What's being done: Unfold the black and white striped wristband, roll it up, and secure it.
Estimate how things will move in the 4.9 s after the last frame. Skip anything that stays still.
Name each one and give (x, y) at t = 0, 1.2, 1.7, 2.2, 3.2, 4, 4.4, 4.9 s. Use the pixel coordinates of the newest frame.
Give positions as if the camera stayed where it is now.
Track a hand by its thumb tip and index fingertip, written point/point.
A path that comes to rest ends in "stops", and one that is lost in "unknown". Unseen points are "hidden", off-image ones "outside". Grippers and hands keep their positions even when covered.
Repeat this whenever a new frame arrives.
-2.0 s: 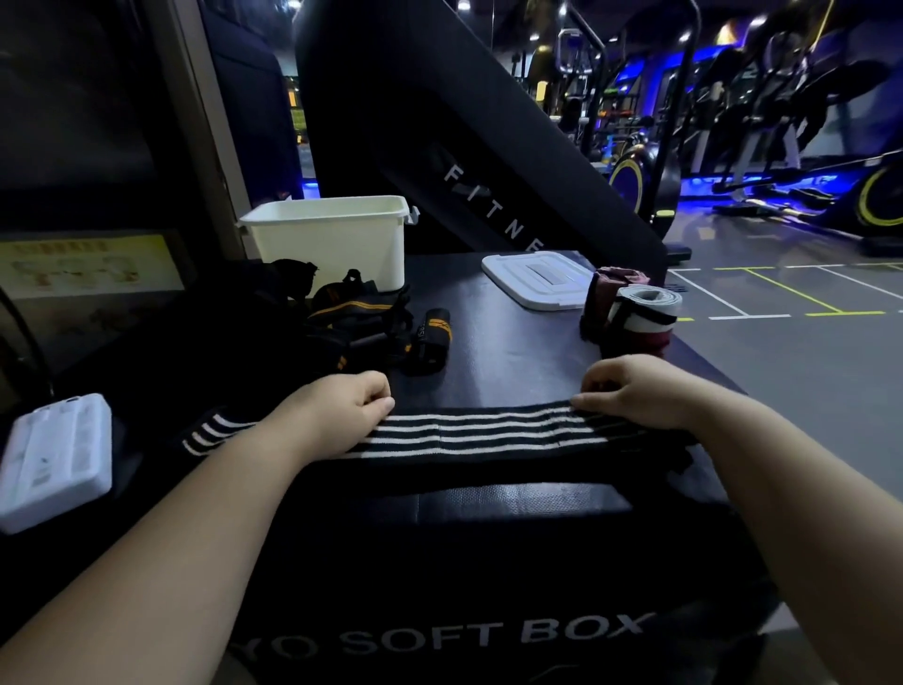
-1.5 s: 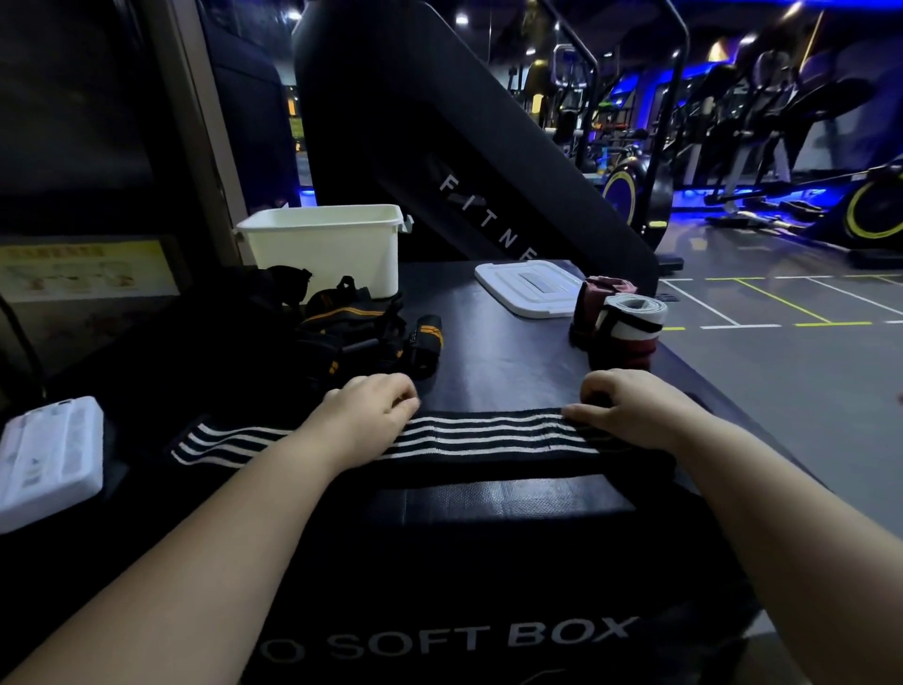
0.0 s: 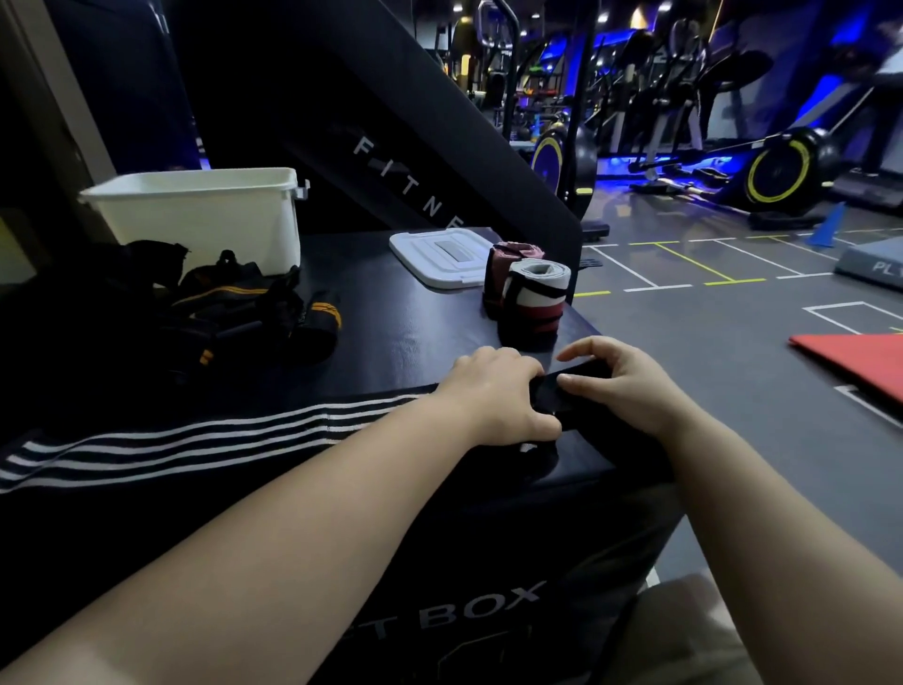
black and white striped wristband: (317, 428) (298, 431) (309, 428) (313, 426) (310, 431) (302, 440) (405, 422) (400, 423)
left hand: (554, 421)/(534, 397) (532, 437)/(500, 379) (477, 389)/(457, 375) (483, 398)/(444, 373) (444, 375)/(425, 379) (418, 381)/(404, 394) (385, 380)/(377, 397) (378, 385)/(372, 396)
right hand: (558, 383)/(560, 363) (518, 364)/(512, 352) (503, 383)/(527, 384) (507, 383)/(520, 382) (510, 385)/(509, 378) (437, 376)/(457, 390) (464, 376)/(496, 391) (426, 387)/(431, 387)

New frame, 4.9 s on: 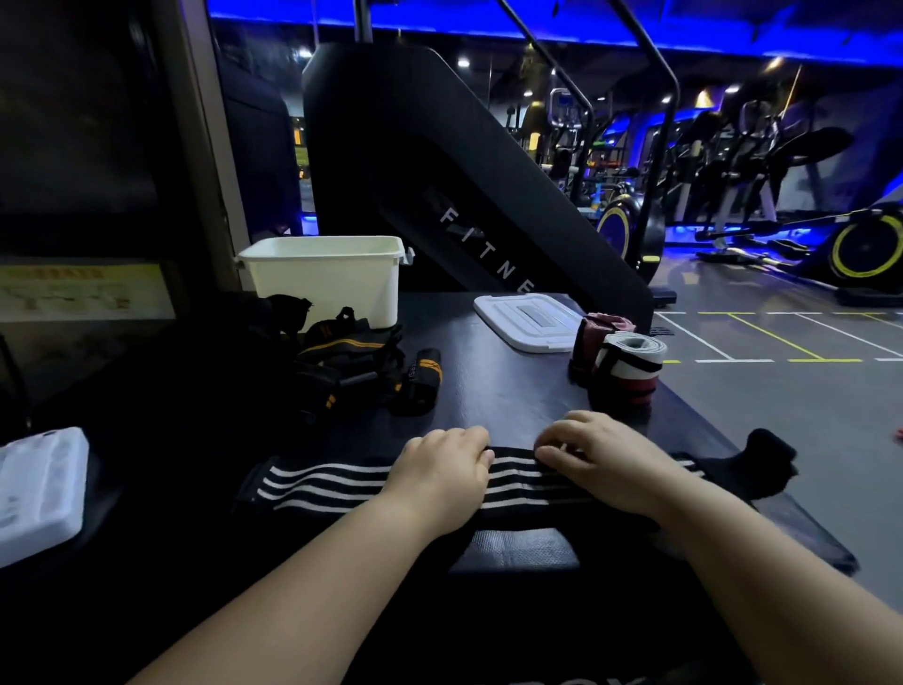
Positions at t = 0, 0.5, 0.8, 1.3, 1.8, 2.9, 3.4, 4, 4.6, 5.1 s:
black and white striped wristband: (505, 483) (496, 494) (486, 500) (504, 500) (504, 494) (593, 468) (583, 455) (543, 439) (525, 427) (494, 416)
left hand: (488, 443)/(479, 453) (471, 465)/(467, 458) (459, 456)/(454, 455) (423, 451)/(423, 462) (416, 448)/(411, 457) (519, 415)/(527, 403) (507, 422)/(517, 417) (509, 388)/(492, 395) (488, 387)/(489, 371) (479, 389)/(470, 377)
right hand: (533, 450)/(533, 450) (513, 468)/(526, 444) (474, 470)/(502, 462) (480, 467)/(491, 453) (496, 466)/(521, 458) (567, 423)/(596, 439) (567, 417)/(594, 438) (524, 391)/(545, 403) (519, 403)/(536, 414) (487, 361)/(502, 371)

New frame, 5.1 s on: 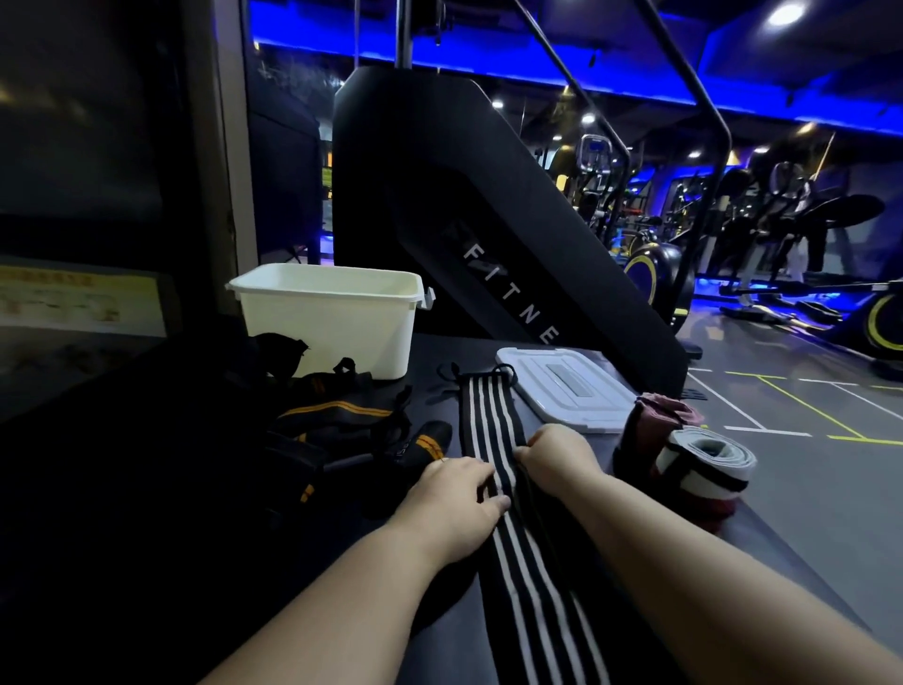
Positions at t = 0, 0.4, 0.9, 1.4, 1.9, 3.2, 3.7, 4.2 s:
black and white striped wristband: (519, 520) (523, 523) (529, 514) (543, 572) (551, 602) (547, 603) (540, 594) (534, 575)
left hand: (505, 488)/(492, 464) (505, 490)/(501, 452) (545, 614)/(537, 530) outside outside outside outside outside
right hand: (515, 441)/(532, 454) (503, 467)/(526, 453) (569, 663)/(575, 600) outside outside outside outside outside

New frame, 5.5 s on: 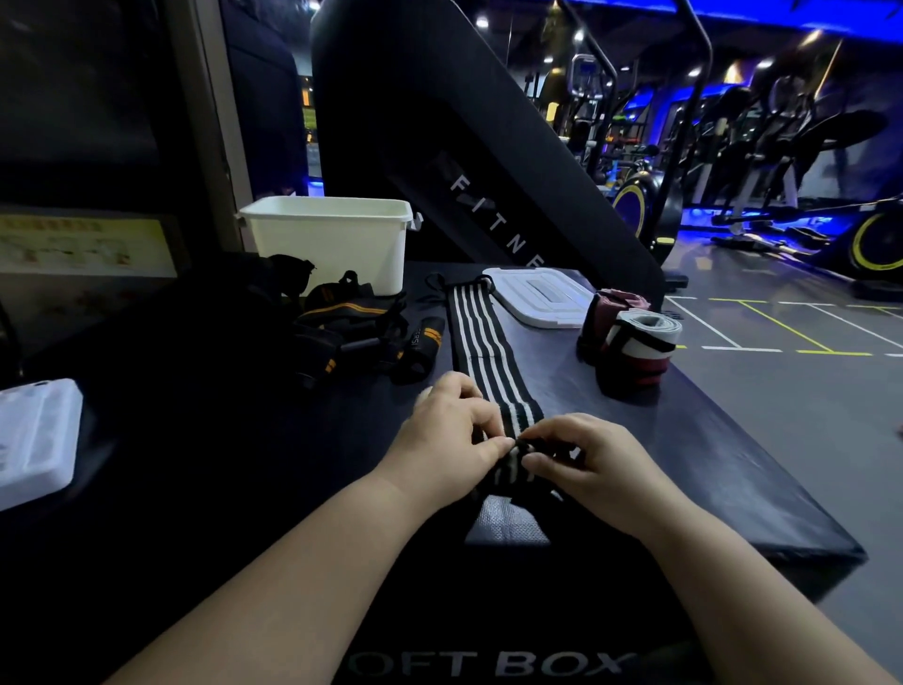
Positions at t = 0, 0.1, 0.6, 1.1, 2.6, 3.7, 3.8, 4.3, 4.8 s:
black and white striped wristband: (497, 388) (497, 383) (494, 391) (496, 385) (489, 375) (493, 375) (494, 376) (494, 370) (497, 381)
left hand: (511, 438)/(500, 442) (507, 438)/(511, 430) (498, 484)/(511, 440) (490, 447)/(506, 430) (495, 408)/(492, 397) (491, 391)/(460, 424) (491, 395)/(472, 421) (494, 428)/(494, 385) (491, 441)/(497, 402)
right hand: (521, 460)/(517, 446) (520, 456)/(515, 440) (529, 457)/(522, 439) (529, 456)/(518, 423) (514, 412)/(525, 410) (515, 415)/(517, 399) (516, 415)/(519, 399) (516, 399)/(515, 386) (522, 450)/(516, 403)

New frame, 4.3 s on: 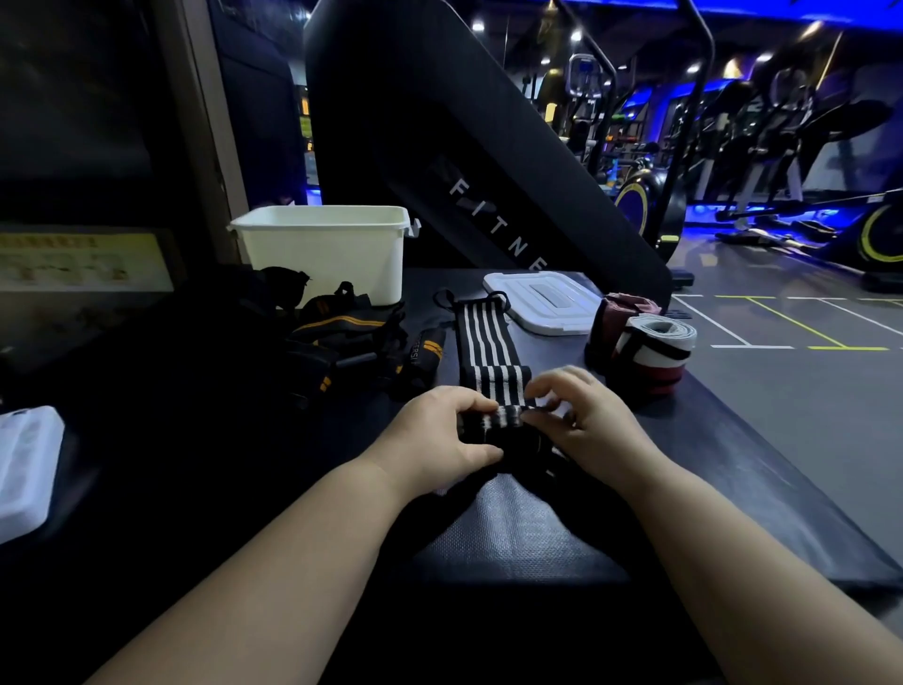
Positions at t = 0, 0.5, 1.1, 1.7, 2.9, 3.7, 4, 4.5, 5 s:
black and white striped wristband: (497, 386) (501, 398) (499, 410) (499, 405) (497, 399) (499, 395) (495, 393) stops
left hand: (499, 448)/(497, 401) (496, 463)/(501, 421) (488, 422)/(482, 432) (489, 429)/(504, 401) (486, 402)/(496, 397) (498, 391)/(497, 391) (501, 420)/(499, 386) (493, 384)/(495, 360) (488, 373)/(486, 369)
right hand: (522, 416)/(520, 403) (529, 472)/(521, 422) (526, 433)/(529, 424) (519, 378)/(529, 393) (512, 407)/(498, 382) (524, 408)/(518, 396) (517, 395)/(514, 385) (513, 411)/(505, 371) (510, 390)/(506, 373)

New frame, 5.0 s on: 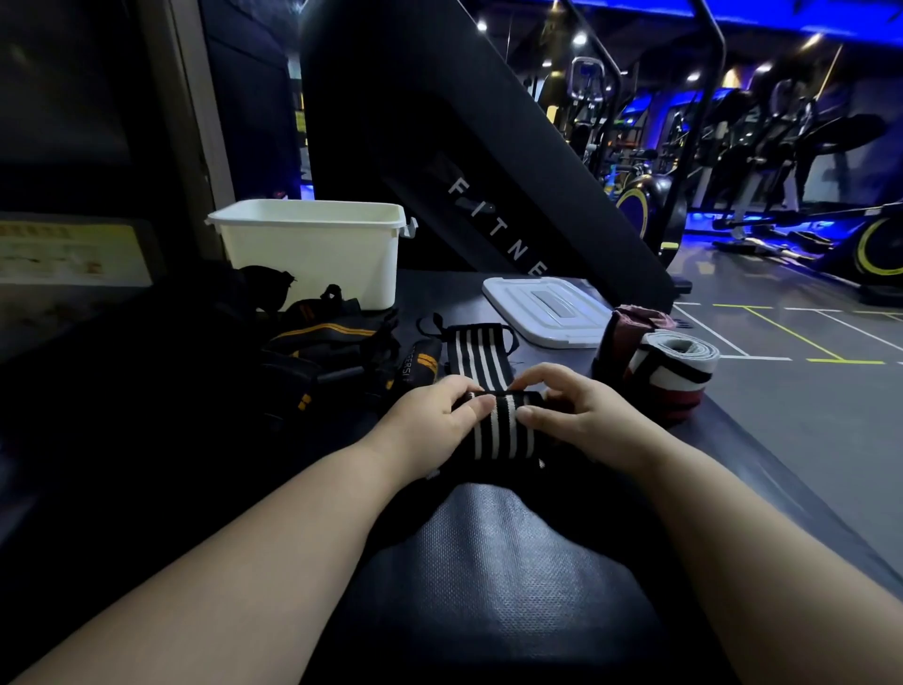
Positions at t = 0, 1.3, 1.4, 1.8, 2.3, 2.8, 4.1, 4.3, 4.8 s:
black and white striped wristband: (498, 410) (494, 406) (496, 406) (500, 413) (504, 426) (499, 414) (497, 426) (500, 426) (509, 430)
left hand: (490, 394)/(487, 388) (492, 442)/(486, 389) (493, 436)/(490, 391) (496, 404)/(491, 399) (499, 397)/(478, 427) (499, 438)/(493, 383) (491, 376)/(435, 422) (496, 385)/(476, 402) (510, 396)/(490, 393)
right hand: (514, 414)/(510, 394) (518, 461)/(502, 387) (518, 450)/(503, 387) (518, 421)/(517, 401) (526, 405)/(523, 419) (519, 411)/(519, 386) (522, 403)/(516, 405) (519, 400)/(525, 413) (517, 401)/(547, 432)

